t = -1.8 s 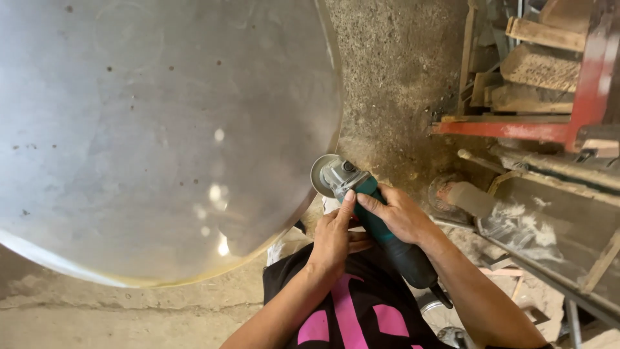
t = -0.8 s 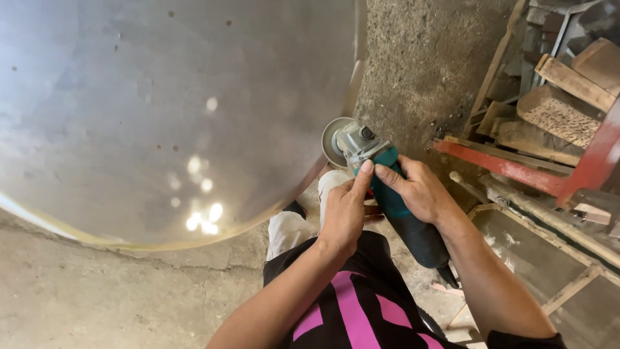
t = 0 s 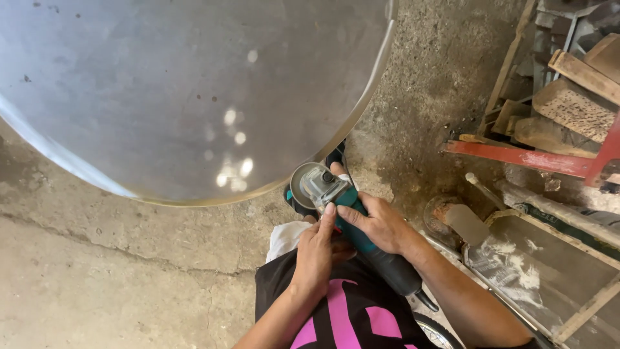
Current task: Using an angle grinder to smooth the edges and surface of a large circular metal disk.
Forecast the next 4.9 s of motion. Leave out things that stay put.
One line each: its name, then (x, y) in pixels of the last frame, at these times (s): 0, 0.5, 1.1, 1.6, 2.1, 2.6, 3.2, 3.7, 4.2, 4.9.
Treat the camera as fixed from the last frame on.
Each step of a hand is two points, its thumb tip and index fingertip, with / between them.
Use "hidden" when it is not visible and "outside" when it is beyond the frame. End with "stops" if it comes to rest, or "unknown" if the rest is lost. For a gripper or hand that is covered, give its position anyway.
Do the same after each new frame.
teal and black angle grinder: (357, 226) (416, 144) (429, 115) (421, 160) (454, 63) outside (447, 74) (439, 118) outside (475, 78)
left hand: (328, 208)/(345, 229) (387, 116)/(398, 147) (403, 89)/(411, 124) (390, 132)/(399, 161) (422, 36)/(433, 75) outside (418, 48)/(429, 84) (407, 90)/(420, 125) outside/(450, 13) (433, 68)/(456, 92)
right hand: (340, 211)/(340, 205) (402, 117)/(397, 127) (420, 91)/(414, 110) (405, 133)/(400, 142) (440, 31)/(430, 53) outside (435, 46)/(425, 65) (423, 92)/(417, 107) outside (452, 55)/(438, 71)

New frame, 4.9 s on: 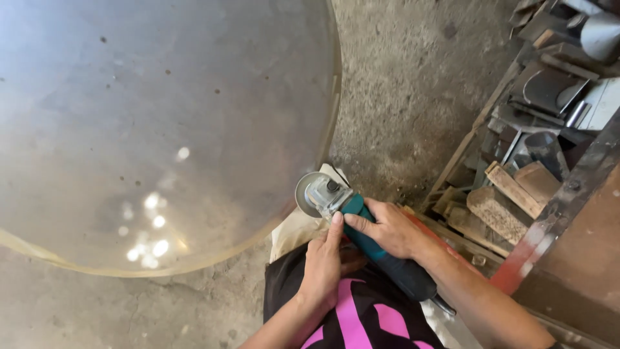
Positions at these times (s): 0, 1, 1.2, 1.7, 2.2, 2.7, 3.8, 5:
teal and black angle grinder: (366, 234) (387, 190) (387, 186) (386, 188) (388, 179) (406, 108) (402, 188) outside
left hand: (334, 216)/(354, 234) (358, 174)/(376, 197) (358, 172)/(375, 195) (357, 174)/(372, 199) (357, 164)/(378, 187) (373, 88)/(392, 115) (366, 177)/(390, 190) outside
right hand: (347, 216)/(346, 208) (371, 173)/(370, 171) (371, 169)/(372, 170) (369, 172)/(370, 173) (370, 161)/(370, 162) (387, 88)/(385, 98) (381, 175)/(380, 172) outside

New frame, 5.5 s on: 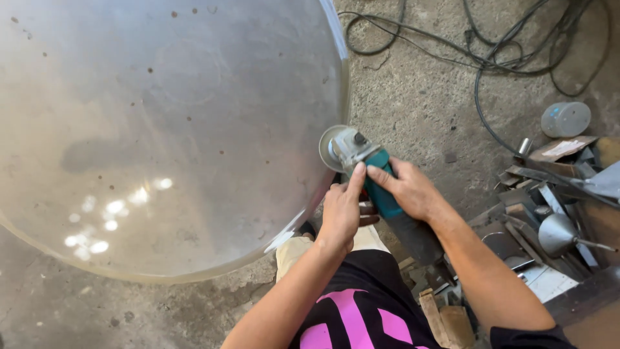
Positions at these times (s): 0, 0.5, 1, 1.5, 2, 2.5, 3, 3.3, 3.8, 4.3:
teal and black angle grinder: (383, 192) (372, 252) (401, 157) (399, 98) (379, 240) (402, 189) (399, 77) (408, 118) (413, 193) (420, 68)
left hand: (358, 167)/(370, 187) (344, 228)/(361, 245) (374, 127)/(385, 154) (373, 63)/(384, 101) (356, 215)/(369, 232) (377, 160)/(386, 183) (371, 36)/(379, 76) (377, 85)/(392, 110) (381, 164)/(396, 182) (381, 45)/(400, 72)
right hand: (371, 169)/(370, 173) (357, 231)/(356, 225) (388, 131)/(385, 143) (387, 67)/(385, 88) (369, 215)/(366, 215) (391, 162)/(386, 170) (384, 42)/(382, 65) (393, 89)/(391, 101) (395, 165)/(394, 171) (396, 42)/(396, 61)

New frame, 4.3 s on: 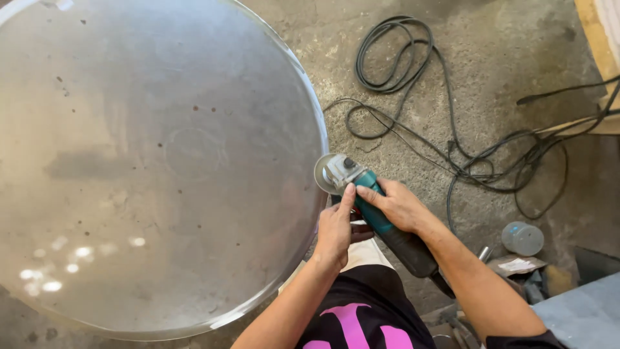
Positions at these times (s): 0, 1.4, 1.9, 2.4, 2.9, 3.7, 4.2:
teal and black angle grinder: (376, 211) (385, 206) (366, 94) (374, 71) (383, 91) (340, 45) (327, 25)
left hand: (348, 189)/(363, 206) (353, 190)/(374, 202) (329, 79)/(354, 98) (336, 60)/(360, 79) (344, 83)/(369, 99) (301, 30)/(331, 55) (286, 6)/(317, 38)
right hand: (360, 189)/(361, 195) (365, 189)/(369, 193) (342, 76)/(349, 89) (349, 58)/(358, 71) (355, 77)/(363, 90) (317, 32)/(329, 50) (298, 6)/(314, 29)

